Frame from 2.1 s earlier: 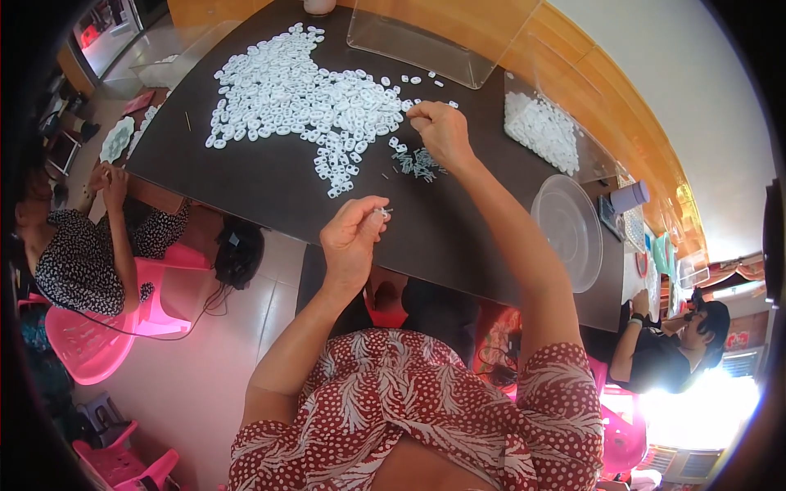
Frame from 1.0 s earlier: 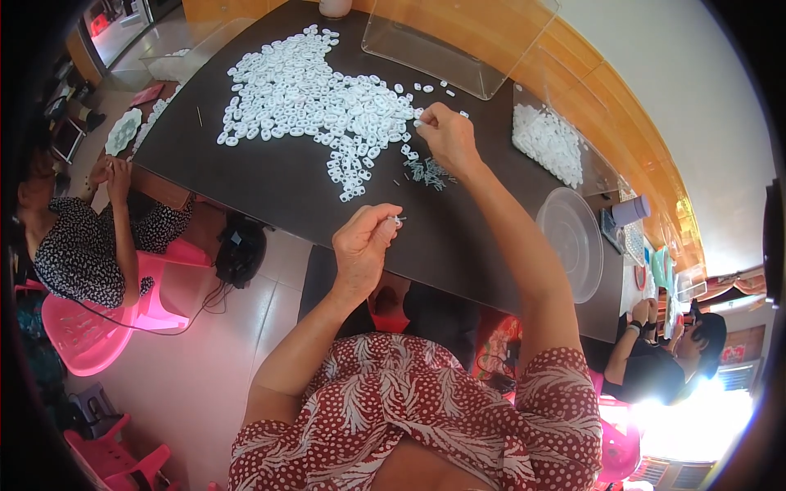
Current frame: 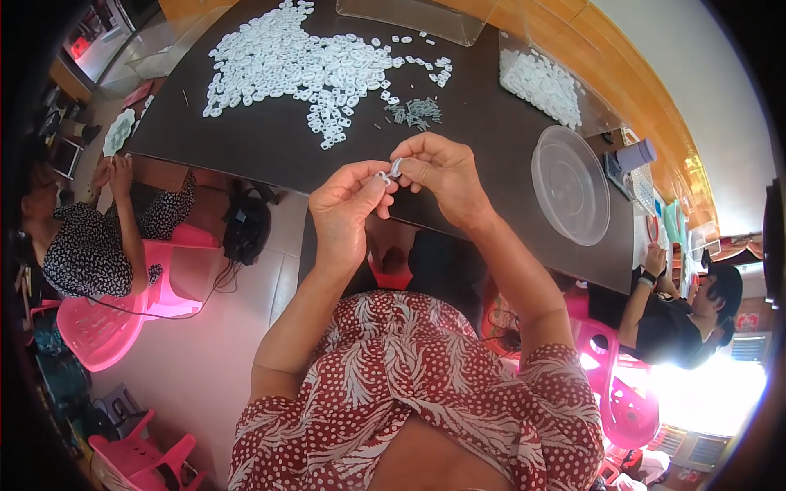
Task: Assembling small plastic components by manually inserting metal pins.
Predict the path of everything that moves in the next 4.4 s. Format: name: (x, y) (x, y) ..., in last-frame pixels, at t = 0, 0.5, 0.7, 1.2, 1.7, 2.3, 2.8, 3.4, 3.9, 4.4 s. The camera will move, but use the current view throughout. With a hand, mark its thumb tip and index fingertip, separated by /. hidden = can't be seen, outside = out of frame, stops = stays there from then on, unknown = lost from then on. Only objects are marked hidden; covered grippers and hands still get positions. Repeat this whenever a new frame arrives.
white oval two-hole plastic shell: (397, 166) (390, 168) (388, 168) (383, 169) (384, 169) (381, 171) (376, 176) (377, 176) (390, 178) (397, 181)
left hand: (380, 178)/(387, 166) (373, 181)/(373, 165) (371, 181)/(372, 168) (368, 183)/(368, 170) (367, 186)/(368, 173) (368, 186)/(369, 175) (371, 184)/(367, 164) (371, 178)/(374, 167) (378, 174)/(382, 168) (389, 186)/(391, 170)

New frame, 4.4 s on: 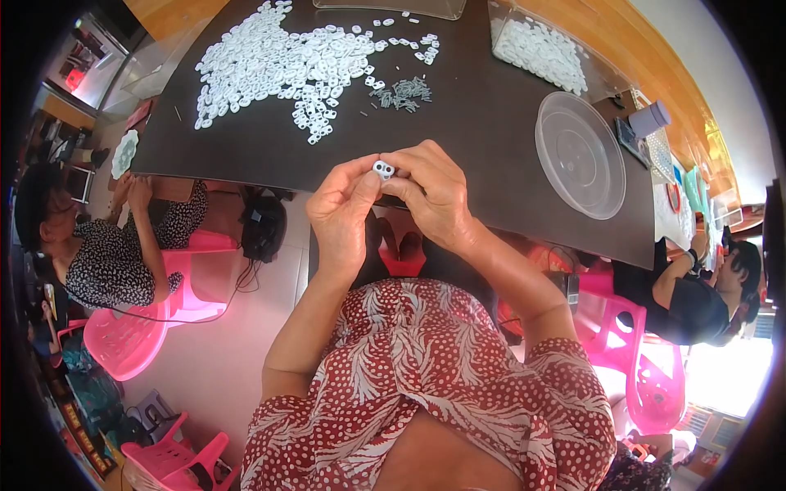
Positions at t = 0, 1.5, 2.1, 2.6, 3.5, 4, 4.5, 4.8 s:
small white plastic insert with metal pin: (383, 176) (364, 189) hidden hidden hidden hidden hidden hidden
white oval two-hole plastic shell: (383, 168) (364, 182) (358, 190) (379, 175) hidden hidden hidden hidden
left hand: (374, 175)/(377, 158) (350, 190)/(355, 174) (344, 197)/(353, 179) (363, 183)/(368, 167) (363, 121)/(364, 116) (385, 114)/(381, 117) (370, 99)/(376, 93) (358, 86)/(370, 82)
right hand: (390, 181)/(390, 159) (364, 198)/(371, 169) (352, 196)/(363, 175) (384, 182)/(384, 170) (521, 16)/(516, 6) (398, 116)/(401, 109) (413, 132)/(417, 131) (411, 132)/(415, 132)

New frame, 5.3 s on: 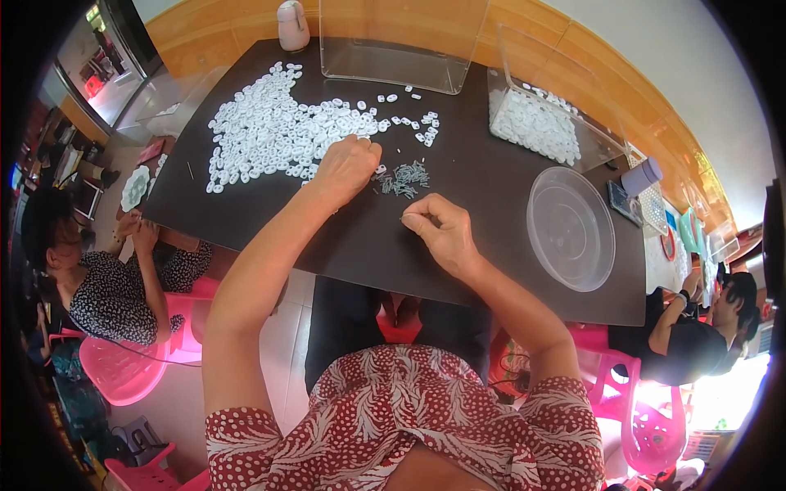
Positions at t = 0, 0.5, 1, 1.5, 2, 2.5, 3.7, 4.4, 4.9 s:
small white plastic insert: hidden (379, 216) (371, 230) hidden hidden hidden (389, 268) (386, 262) (378, 257)
small grey metal pin: hidden (397, 215) (406, 225) (415, 236) (425, 248) hidden hidden hidden hidden
left hand: (365, 160)/(366, 157) (374, 204)/(378, 212) (364, 226)/(367, 222) (381, 251)/(380, 238) (410, 253)/(411, 250) (448, 254)/(449, 256) (389, 271)/(389, 253) (385, 267)/(385, 247) (377, 264)/(375, 245)
right hand: (408, 218)/(412, 218) (403, 216)/(407, 215) (383, 225)/(382, 227) (392, 244)/(390, 246) (435, 250)/(430, 251) (459, 259)/(455, 259) (407, 267)/(404, 266) (405, 259)/(400, 259) (393, 257)/(390, 257)

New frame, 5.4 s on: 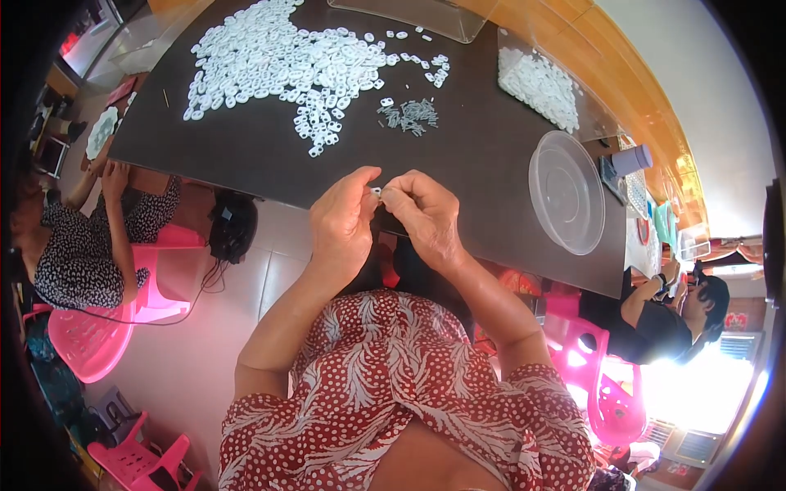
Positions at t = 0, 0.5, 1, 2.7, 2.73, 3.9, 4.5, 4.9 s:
small white plastic insert: (376, 191) (376, 178) (381, 180) (378, 167) (378, 167) (394, 181) (389, 185) (385, 181)
small grey metal pin: hidden hidden hidden (387, 165) (387, 166) (404, 180) (398, 184) (395, 183)
white oval two-hole plastic shell: hidden hidden hidden hidden hidden (439, 175) (408, 179) (398, 184)
left hand: (372, 197)/(376, 174) (373, 183)/(377, 159) (381, 182)/(384, 160) (379, 171)/(379, 153) (379, 170)/(379, 152) (394, 183)/(396, 163) (386, 188)/(388, 169) (383, 184)/(385, 166)
right hand: (392, 191)/(392, 196) (397, 178)/(393, 185) (394, 177)/(395, 182) (449, 169)/(436, 154) (449, 170)/(436, 154) (443, 175)/(443, 171) (417, 178)/(410, 165) (407, 182)/(397, 176)

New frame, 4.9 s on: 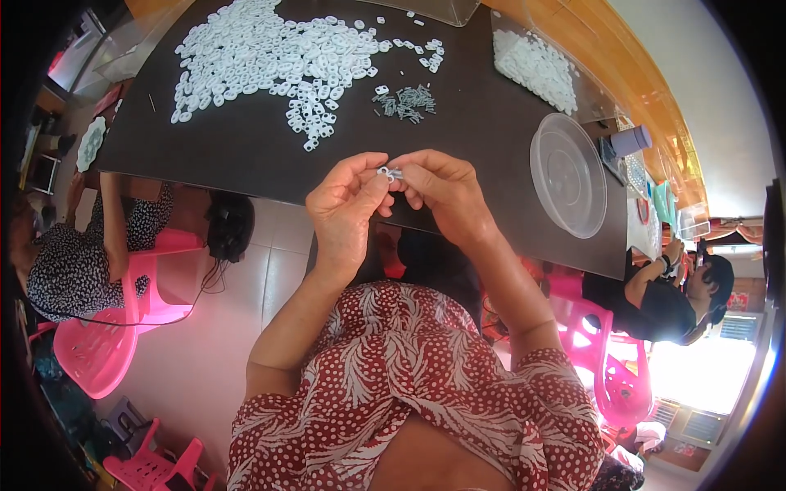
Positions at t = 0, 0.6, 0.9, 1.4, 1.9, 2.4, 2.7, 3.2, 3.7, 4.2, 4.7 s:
small white plastic insert: (384, 172) (381, 174) (381, 179) (377, 179) (380, 184) (388, 186) (393, 190) (390, 183) (389, 190) (388, 189) (400, 194)
left hand: (382, 176)/(384, 156) (380, 178)/(382, 160) (380, 184)/(383, 166) (377, 183)/(374, 162) (379, 186)/(376, 165) (386, 189)/(384, 167) (390, 190)/(389, 170) (388, 185)/(388, 167) (382, 189)/(384, 171) (375, 184)/(377, 167) (387, 190)/(390, 170)
right hand: (407, 172)/(396, 166) (401, 166)/(390, 164) (404, 162)/(393, 155) (401, 169)/(392, 159) (402, 174)/(397, 168) (407, 180)/(402, 171) (406, 185)/(401, 174) (405, 190)/(400, 173) (402, 194)/(397, 178) (394, 200)/(396, 174) (402, 203)/(406, 179)

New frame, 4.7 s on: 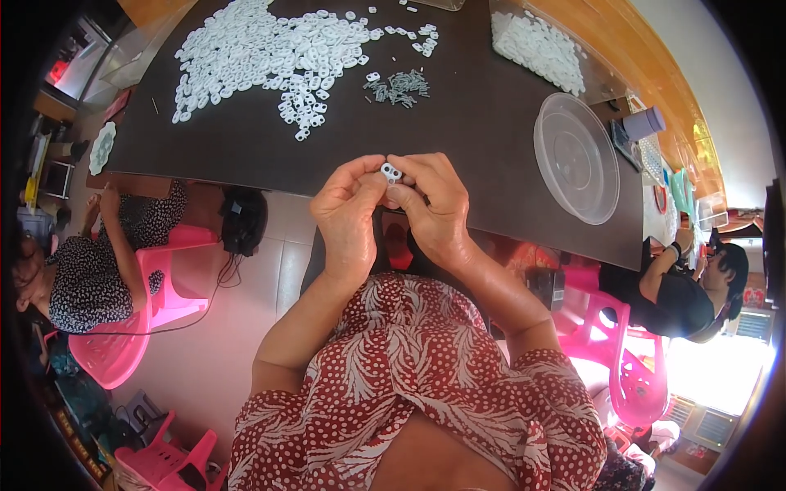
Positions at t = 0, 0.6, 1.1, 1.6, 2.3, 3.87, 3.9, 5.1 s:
small white plastic insert: (392, 179) (405, 185) (403, 191) (395, 196) (395, 195) (379, 201) stops
white oval two-hole plastic shell: (391, 172) (404, 175) (402, 183) (395, 186) (395, 185) (378, 191) stops
left hand: (378, 175)/(380, 156) (394, 180)/(399, 160) (391, 188)/(391, 164) (386, 194)/(385, 170) (385, 194)/(387, 171) (369, 201)/(370, 181) (369, 202)/(370, 182) (361, 202)/(366, 187)
right hand: (395, 189)/(397, 164) (411, 191)/(413, 167) (409, 197)/(413, 172) (406, 192)/(405, 180) (400, 203)/(406, 180) (381, 207)/(389, 182) (381, 207)/(389, 183) (370, 209)/(385, 183)

